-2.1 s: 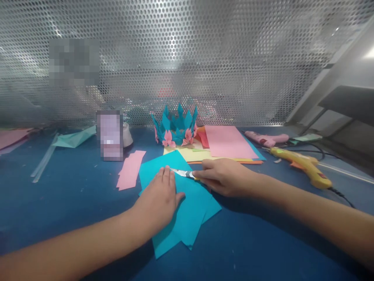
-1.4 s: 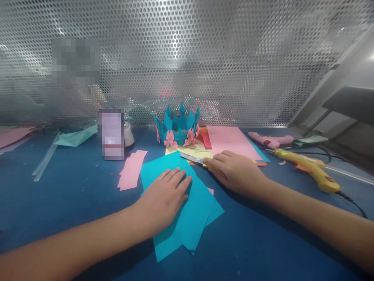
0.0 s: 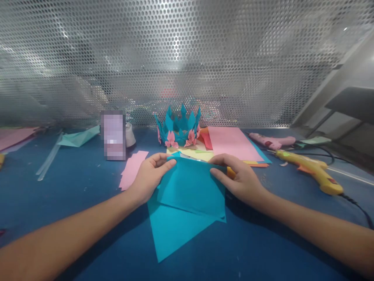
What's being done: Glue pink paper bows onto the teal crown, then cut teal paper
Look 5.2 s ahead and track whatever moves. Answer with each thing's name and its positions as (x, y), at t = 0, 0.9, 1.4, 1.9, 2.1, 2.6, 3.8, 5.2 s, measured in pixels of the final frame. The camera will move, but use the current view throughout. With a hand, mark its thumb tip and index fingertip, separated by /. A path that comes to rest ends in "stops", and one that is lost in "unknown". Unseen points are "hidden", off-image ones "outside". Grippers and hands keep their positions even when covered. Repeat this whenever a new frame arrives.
small teal paper pieces: (192, 187) (199, 204) (199, 192) (215, 159) (219, 157) stops
medium teal paper sheet: (175, 225) (175, 225) (175, 225) (175, 225) (175, 225) (180, 203) (187, 203) (205, 180)
left hand: (177, 160)/(174, 159) (185, 169)/(174, 171) (168, 164)/(165, 155) (169, 167)/(167, 162) (171, 167)/(168, 155) (173, 168)/(170, 153) (174, 160)/(172, 147) (187, 168)/(179, 164)
right hand: (213, 169)/(211, 166) (207, 178)/(208, 179) (213, 170)/(214, 174) (228, 148)/(223, 141) (216, 212)/(194, 191) (217, 230)/(190, 213) (218, 182)/(202, 177) (210, 178)/(197, 160)

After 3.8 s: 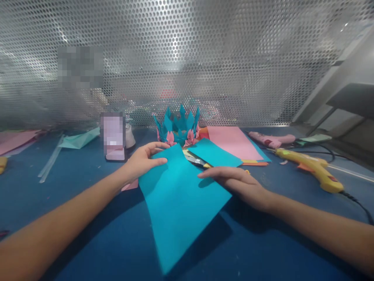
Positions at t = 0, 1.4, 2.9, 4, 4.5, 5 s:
medium teal paper sheet: (181, 201) (199, 178) (196, 177) (191, 181) (180, 196) (179, 198)
left hand: (171, 160)/(169, 147) (184, 168)/(177, 164) (184, 172)/(173, 165) (179, 173)/(179, 159) (176, 181)/(182, 169) (175, 183)/(183, 171)
right hand: (215, 181)/(199, 176) (206, 177)/(195, 160) (200, 179)/(195, 172) (197, 179)/(195, 162) (203, 210)/(178, 202) (203, 215)/(175, 208)

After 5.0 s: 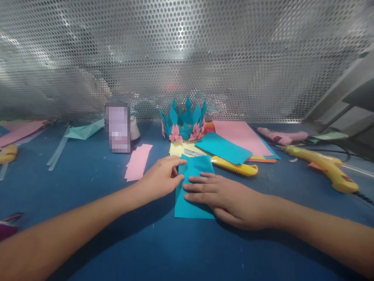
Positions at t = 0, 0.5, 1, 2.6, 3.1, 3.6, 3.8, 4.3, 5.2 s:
medium teal paper sheet: (190, 190) (189, 190) (190, 190) (197, 190) (198, 189) (201, 188) (200, 189) (201, 202) (195, 207)
left hand: (182, 175)/(191, 164) (182, 176)/(189, 167) (182, 175)/(189, 179) (184, 220)/(189, 181) (184, 222)/(190, 181) (185, 220)/(193, 181) (183, 219)/(194, 188) (201, 195)/(202, 189) (197, 175)/(197, 177)
right hand: (212, 208)/(183, 200) (212, 208)/(183, 200) (211, 210)/(184, 202) (208, 188)/(199, 176) unknown

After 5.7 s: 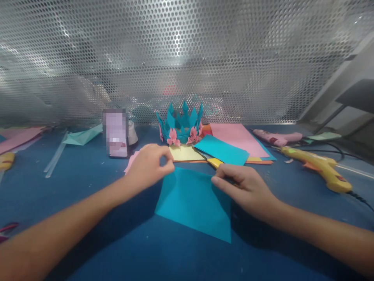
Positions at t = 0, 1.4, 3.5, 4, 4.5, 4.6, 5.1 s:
yellow utility knife: (216, 163) (221, 166) hidden hidden (236, 194) (231, 198) (229, 202)
medium teal paper sheet: (194, 201) (183, 182) (188, 189) (187, 190) (189, 189) (188, 192) (191, 194)
left hand: (170, 162)/(169, 165) (166, 153)/(167, 149) (190, 179)/(194, 167) (189, 177)/(193, 166) (190, 179)/(195, 167) (190, 180)/(195, 169) (192, 185)/(192, 168)
right hand: (214, 178)/(222, 189) (215, 171)/(219, 168) unknown

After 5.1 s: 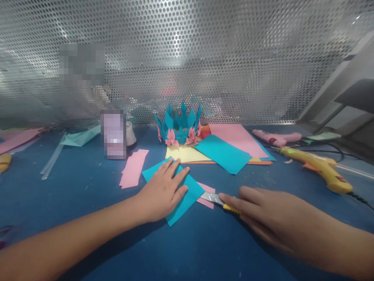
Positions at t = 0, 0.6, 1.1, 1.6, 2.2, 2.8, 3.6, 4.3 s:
yellow utility knife: (226, 205) (227, 205) (225, 198) (212, 186) (210, 182) (205, 184) (195, 175) (207, 175)
medium teal paper sheet: (187, 197) (187, 198) (186, 197) (185, 197) (183, 188) (186, 202) stops
left hand: (188, 188)/(189, 170) (189, 188)/(189, 170) (188, 188)/(188, 170) (188, 188)/(189, 169) (190, 191)/(176, 163) (184, 186)/(180, 169) (181, 185)/(178, 182) (178, 188)/(197, 178)
right hand: (245, 212)/(220, 200) (251, 210)/(224, 201) (246, 205)/(221, 195) (228, 191)/(208, 181) (222, 187)/(206, 180) (215, 190)/(201, 180) (202, 182)/(192, 172) (216, 183)/(206, 177)

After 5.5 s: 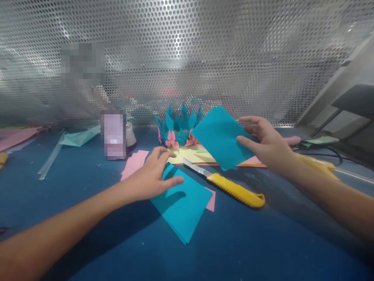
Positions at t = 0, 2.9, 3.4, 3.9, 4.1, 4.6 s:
small teal paper pieces: (224, 138) (189, 207) (189, 207) (189, 207) hidden hidden
large teal paper sheet: hidden hidden hidden (181, 178) (188, 190) (189, 202)
left hand: (182, 177)/(177, 159) (178, 172)/(180, 166) (172, 149)/(182, 152) (138, 130)/(166, 142) (156, 138)/(173, 146) (170, 167)/(177, 158)

